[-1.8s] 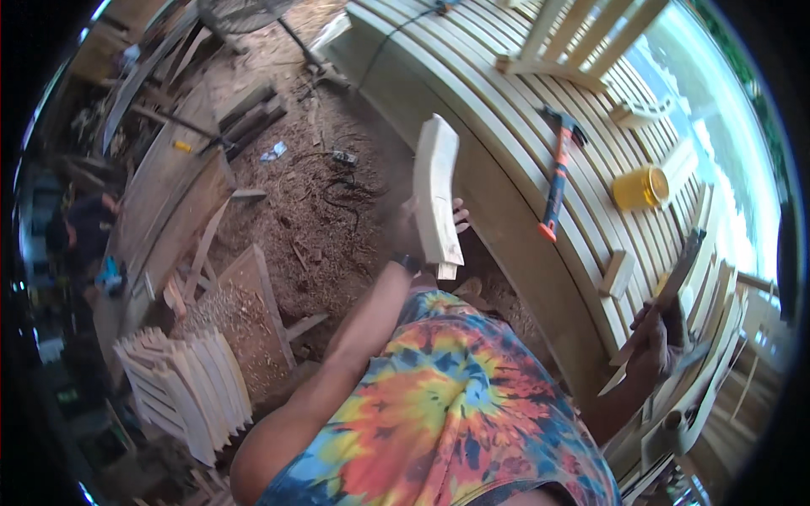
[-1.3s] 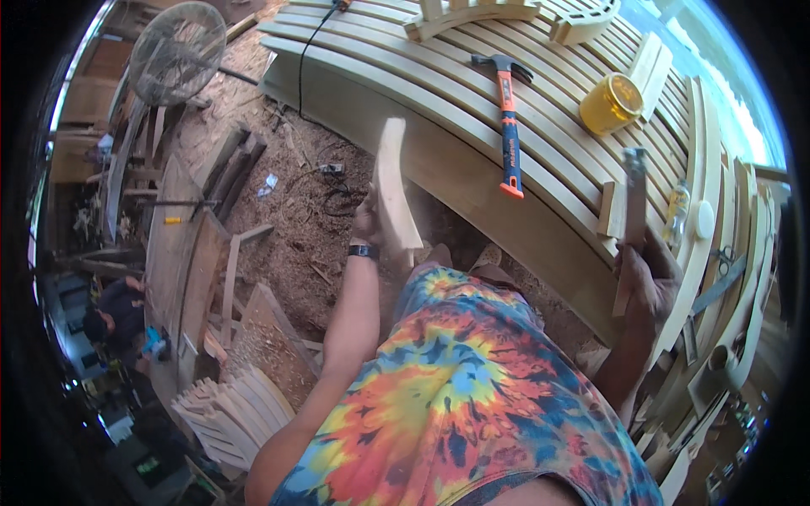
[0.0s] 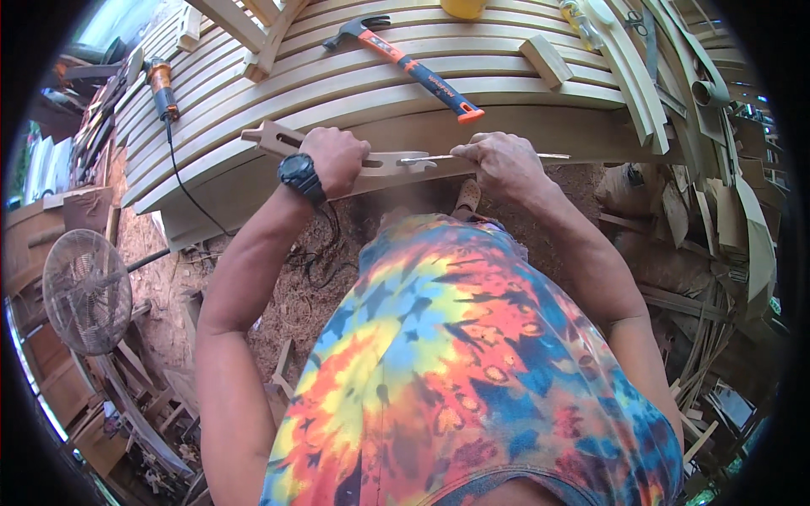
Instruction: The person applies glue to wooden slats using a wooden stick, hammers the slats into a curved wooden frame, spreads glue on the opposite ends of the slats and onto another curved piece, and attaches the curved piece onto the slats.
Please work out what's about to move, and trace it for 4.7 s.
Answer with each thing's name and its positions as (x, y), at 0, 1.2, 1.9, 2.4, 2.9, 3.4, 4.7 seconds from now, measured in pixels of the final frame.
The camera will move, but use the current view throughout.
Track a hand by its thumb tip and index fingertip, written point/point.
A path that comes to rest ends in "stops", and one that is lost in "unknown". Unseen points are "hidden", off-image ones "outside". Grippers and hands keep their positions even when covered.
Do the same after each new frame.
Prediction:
curved wooden rail with slots: (361, 159) (361, 147) (363, 147) (360, 150) (363, 156) (386, 150) (372, 152)
flat wooden glue stick: (481, 156) (484, 173) (486, 159) (496, 158) (473, 139) (489, 120) (449, 138)
left hand: (342, 165)/(351, 157) (352, 149)/(359, 146) (352, 146)/(360, 144) (339, 155)/(345, 149) (345, 161)/(353, 152) (365, 160)/(374, 146) (348, 158)/(351, 137)
right hand: (483, 160)/(458, 149) (479, 171)/(468, 164) (489, 168)/(473, 161) (484, 162)/(471, 153) (455, 147)/(458, 151) (476, 127)/(457, 119) (428, 151)/(435, 153)

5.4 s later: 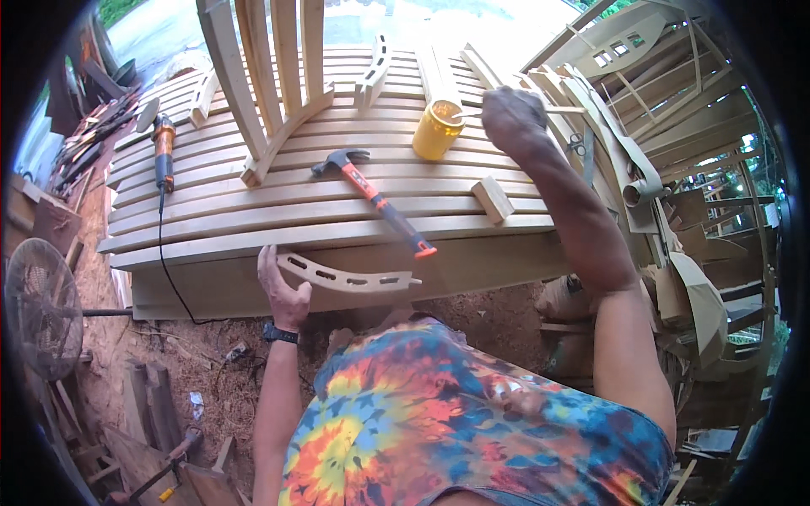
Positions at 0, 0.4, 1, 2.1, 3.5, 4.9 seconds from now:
curved wooden rail with slots: (344, 280) (337, 282) (318, 290) (308, 269) (312, 261) (317, 252)
flat wooden glue stick: (519, 110) (501, 100) (452, 205) (397, 272) (399, 259) (471, 187)
left hand: (303, 276)/(278, 245) (286, 244)/(275, 244) (257, 246)/(234, 244) (265, 207)/(230, 199) (265, 192)/(244, 187) (276, 187)/(258, 176)
right hand: (491, 106)/(493, 111) (483, 100)/(480, 102) (468, 211)/(448, 192) (388, 275)/(366, 266) (387, 258)/(370, 246) (471, 189)/(453, 172)

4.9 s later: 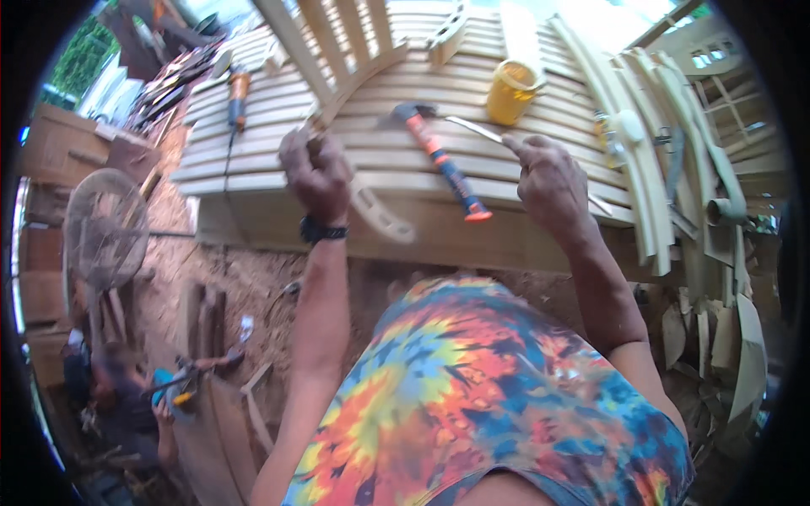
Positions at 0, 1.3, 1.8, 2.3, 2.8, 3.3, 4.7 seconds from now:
curved wooden rail with slots: (361, 200) (352, 190) (355, 191) (362, 186) (360, 186) (371, 192) (371, 183)
flat wooden glue stick: (528, 157) (504, 162) (434, 218) (441, 219) (455, 213) (439, 195) (452, 202)
left hand: (325, 135)/(310, 124) (310, 139)/(301, 129) (319, 131)/(308, 124) (337, 127)/(322, 122) (330, 127)/(320, 120) (332, 130)/(329, 119) (351, 120)/(341, 117)
right hand: (526, 159)/(510, 138) (507, 164)/(492, 152) (440, 228)/(427, 200) (432, 216)/(413, 199) (453, 216)/(431, 192) (421, 195)/(406, 172) (458, 200)/(443, 179)

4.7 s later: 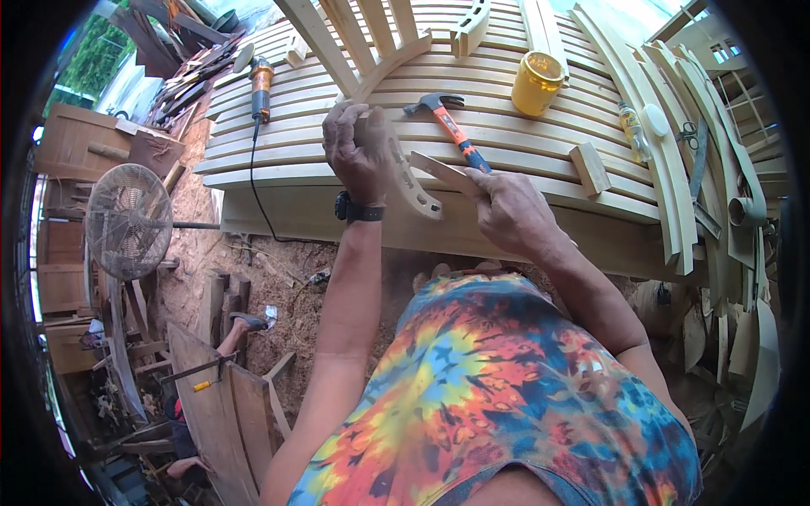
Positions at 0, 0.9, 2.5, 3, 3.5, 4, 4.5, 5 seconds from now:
curved wooden rail with slots: (399, 171) (402, 172) (405, 161) (400, 157) (404, 158) (388, 156) (389, 157) (400, 161)
flat wooden glue stick: (481, 191) (464, 177) (504, 150) (502, 145) (485, 153) (489, 150) (495, 150) (478, 161)
left hand: (377, 108)/(367, 105) (369, 111)/(367, 102) (382, 88)/(373, 85) (375, 86)/(368, 83) (374, 86)/(368, 83) (355, 93)/(353, 90) (362, 94)/(357, 92) (377, 94)/(368, 88)
right hand: (487, 189)/(472, 168) (470, 182)/(455, 159) (475, 155)/(464, 130) (476, 150)/(469, 132) (459, 158)/(440, 135) (466, 157)/(446, 132) (474, 157)/(456, 136) (480, 166)/(464, 146)

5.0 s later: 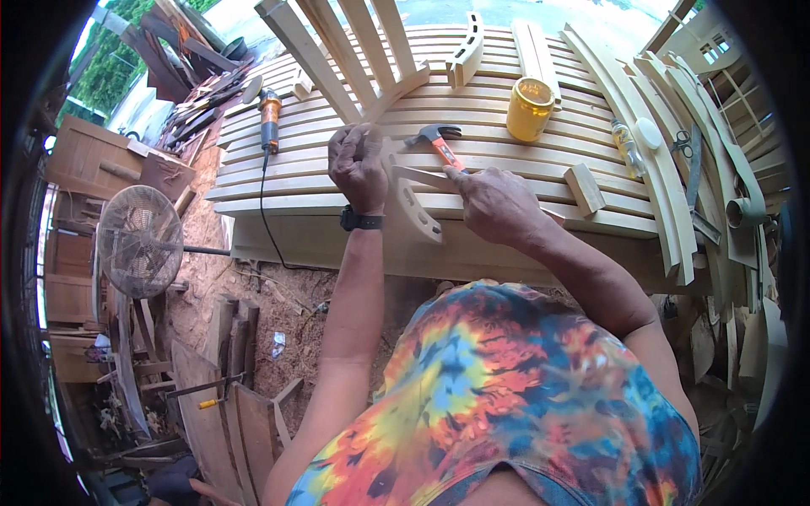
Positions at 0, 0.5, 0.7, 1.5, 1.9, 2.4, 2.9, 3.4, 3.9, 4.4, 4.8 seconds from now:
curved wooden rail with slots: (400, 192) (414, 192) (411, 188) (368, 218) (379, 228) (431, 225) (583, 162) (663, 199) (681, 258) (648, 238) (593, 227)
flat wooden glue stick: (471, 190) (491, 188) (514, 181) (593, 103) (557, 90) (577, 99) stops
curved wooden frame with four slats: (348, 57) (348, 57) (348, 57) (348, 57) (348, 57) (348, 57) (348, 57) (365, 41) (377, 45) (398, 35) (371, 50)
left hand: (377, 129)/(369, 123) (399, 126)/(391, 121) (397, 125)/(389, 120) (321, 165)/(314, 162) (277, 196)/(281, 188) (303, 166)/(324, 145) (323, 65)/(281, 73) (346, 58)/(334, 53) (374, 127)/(353, 119) (376, 128)/(367, 123) (359, 146)/(348, 138)
right hand: (475, 194)/(459, 175) (486, 192)/(477, 174) (505, 188)/(490, 159) (567, 98)/(564, 99) (539, 101)/(533, 93) (446, 192)/(450, 215) (590, 149)/(566, 148) (667, 190)/(646, 175) (677, 244)/(660, 227) (669, 243)/(650, 227) (607, 211)/(585, 203)

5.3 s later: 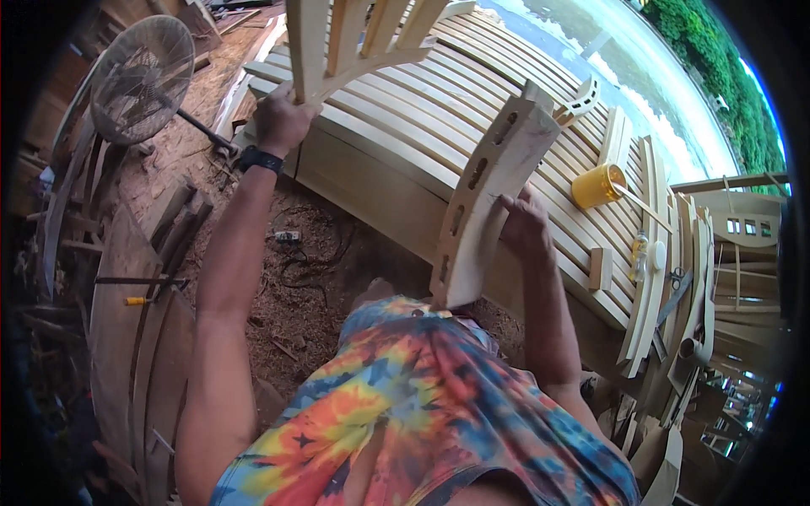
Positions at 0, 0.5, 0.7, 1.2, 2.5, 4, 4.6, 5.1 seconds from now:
curved wooden rail with slots: (487, 192) (418, 181) (390, 187) (381, 165) (367, 187) (364, 166) stops
curved wooden frame with four slats: (354, 28) (230, 73) (206, 92) (148, 105) (149, 101) (483, 63) (442, 50) (418, 55)
left hand: (317, 99)/(307, 84) (233, 155)/(219, 142) (224, 174)/(209, 164) (219, 198)/(206, 187) (230, 193)/(215, 184) (430, 132)/(431, 118) (453, 134)/(458, 123) (442, 133)/(449, 123)
right hand: (510, 189)/(492, 168) (432, 190)/(431, 170) (399, 200)/(405, 182) (377, 181)/(391, 170) (376, 193)/(378, 179) (616, 51)/(599, 48) outside outside

